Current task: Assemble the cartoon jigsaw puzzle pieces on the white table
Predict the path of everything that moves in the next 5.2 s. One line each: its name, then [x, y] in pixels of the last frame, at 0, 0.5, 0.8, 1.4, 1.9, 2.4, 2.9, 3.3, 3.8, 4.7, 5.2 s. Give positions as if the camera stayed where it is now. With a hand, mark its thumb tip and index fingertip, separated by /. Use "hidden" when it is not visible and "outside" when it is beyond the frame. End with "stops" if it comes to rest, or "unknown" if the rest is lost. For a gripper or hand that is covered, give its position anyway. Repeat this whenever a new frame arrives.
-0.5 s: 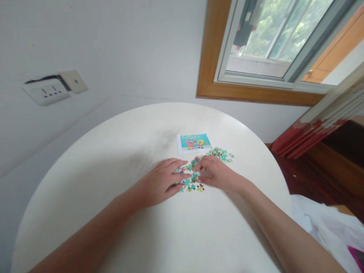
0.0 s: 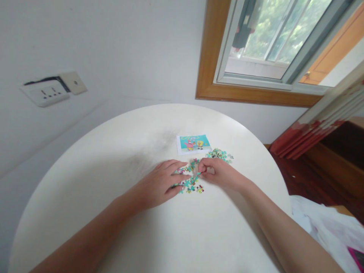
left hand: [181, 186]/[191, 179] [181, 185]/[191, 179] [181, 186]/[191, 179] [181, 186]/[190, 179] [181, 185]/[191, 179] [176, 179]/[183, 173] [178, 189]/[184, 176] [176, 185]/[182, 178] [170, 177]/[178, 176] [167, 175]/[177, 173] [162, 172]/[175, 172]
right hand: [204, 174]/[202, 173] [223, 149]/[222, 150] [217, 151]/[214, 151] [206, 168]/[204, 165] [224, 150]/[222, 149] [207, 168]/[199, 169] [202, 179]/[199, 182] [203, 176]/[201, 181] [196, 180]/[190, 182] [196, 179]/[190, 179] [204, 174]/[189, 172]

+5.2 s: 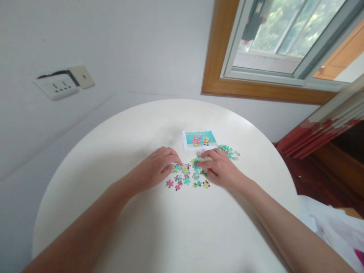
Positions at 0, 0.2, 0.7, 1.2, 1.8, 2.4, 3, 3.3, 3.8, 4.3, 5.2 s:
left hand: [169, 166]/[181, 166] [171, 166]/[181, 166] [172, 167]/[182, 167] [174, 167]/[183, 167] [174, 167]/[183, 165] [173, 165]/[180, 163] [175, 171]/[178, 165] [174, 168]/[178, 167] [173, 166]/[176, 166] [174, 165]/[176, 165] [169, 163]/[174, 162]
right hand: [210, 169]/[195, 167] [210, 167]/[197, 163] [212, 165]/[199, 160] [214, 163]/[200, 155] [205, 166]/[194, 159] [193, 165]/[191, 160] [189, 160]/[188, 160] [184, 170]/[182, 166] [189, 165]/[187, 165] [197, 165]/[193, 166] [193, 168]/[189, 165]

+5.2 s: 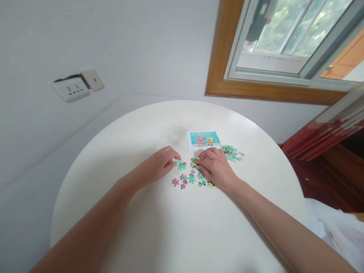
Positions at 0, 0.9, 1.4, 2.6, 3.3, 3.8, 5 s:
left hand: [174, 162]/[180, 161] [172, 167]/[176, 164] [174, 168]/[177, 164] [173, 173]/[177, 167] [178, 165]/[177, 170] [188, 164]/[184, 170] [175, 164]/[174, 168]
right hand: [198, 167]/[194, 164] [197, 175]/[192, 173] [194, 173]/[192, 170] [195, 177]/[191, 177] [196, 175]/[190, 174] [192, 168]/[191, 173] [202, 162]/[200, 165]

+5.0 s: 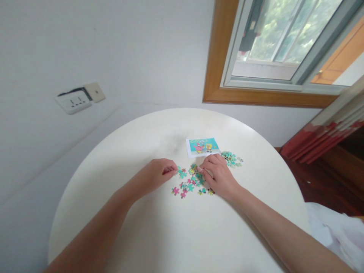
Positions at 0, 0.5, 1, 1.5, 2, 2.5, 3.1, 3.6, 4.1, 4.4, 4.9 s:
left hand: [175, 173]/[174, 177] [185, 178]/[187, 181] [175, 169]/[177, 166] [174, 170]/[174, 171] [174, 171]/[173, 176] [179, 167]/[179, 171] [181, 171]/[180, 177] [171, 177]/[179, 172] [181, 174]/[188, 166] [215, 199]/[221, 182] [202, 183]/[202, 183]
right hand: [202, 169]/[200, 173] [195, 175]/[195, 178] [194, 175]/[196, 179] [203, 166]/[203, 170] [204, 167]/[203, 170] [208, 165]/[203, 164] [211, 166]/[202, 163] [210, 171]/[199, 165] [208, 168]/[199, 165] [215, 158]/[208, 156] [218, 156]/[210, 154]

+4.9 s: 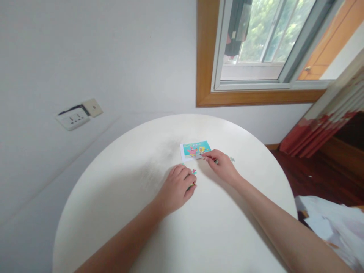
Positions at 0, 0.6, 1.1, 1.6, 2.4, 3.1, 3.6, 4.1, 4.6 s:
bunch of multicolored puzzle pieces: [184, 179] [182, 171] [180, 169] [171, 169] [170, 166] [167, 159] [155, 168] stops
bunch of green-turquoise puzzle pieces: [225, 159] [225, 159] [225, 159] [225, 159] [225, 159] [216, 158] [208, 168] [198, 181] [195, 189]
left hand: [195, 185]/[195, 185] [196, 186]/[206, 176] [183, 180]/[191, 171] [172, 170]/[176, 162] [173, 167]/[176, 159] stops
right hand: [209, 159]/[201, 157] [213, 154]/[206, 152] [212, 155]/[205, 153] [216, 151]/[209, 150] [226, 148]/[220, 145] [208, 160]/[213, 152] [212, 172]/[209, 164] [196, 189]/[195, 172] [221, 166]/[217, 157]

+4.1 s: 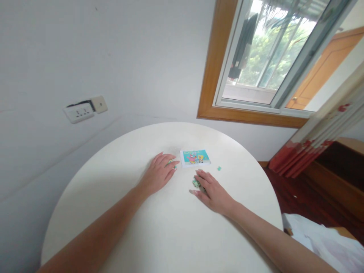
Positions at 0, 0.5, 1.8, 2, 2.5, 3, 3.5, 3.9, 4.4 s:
left hand: [174, 169]/[179, 164] [174, 169]/[180, 164] [176, 170]/[180, 168] [192, 182]/[197, 178] [195, 197]/[198, 194] [190, 194]/[191, 198] [185, 193]/[188, 196] [183, 196]/[186, 197] [180, 197]/[182, 199]
right hand: [194, 194]/[194, 178] [219, 175]/[215, 167] [212, 183]/[202, 177] [213, 187]/[202, 183] [207, 198]/[203, 192] [205, 198]/[199, 194] [203, 199]/[195, 194] [200, 201]/[197, 195] [193, 202]/[190, 198]

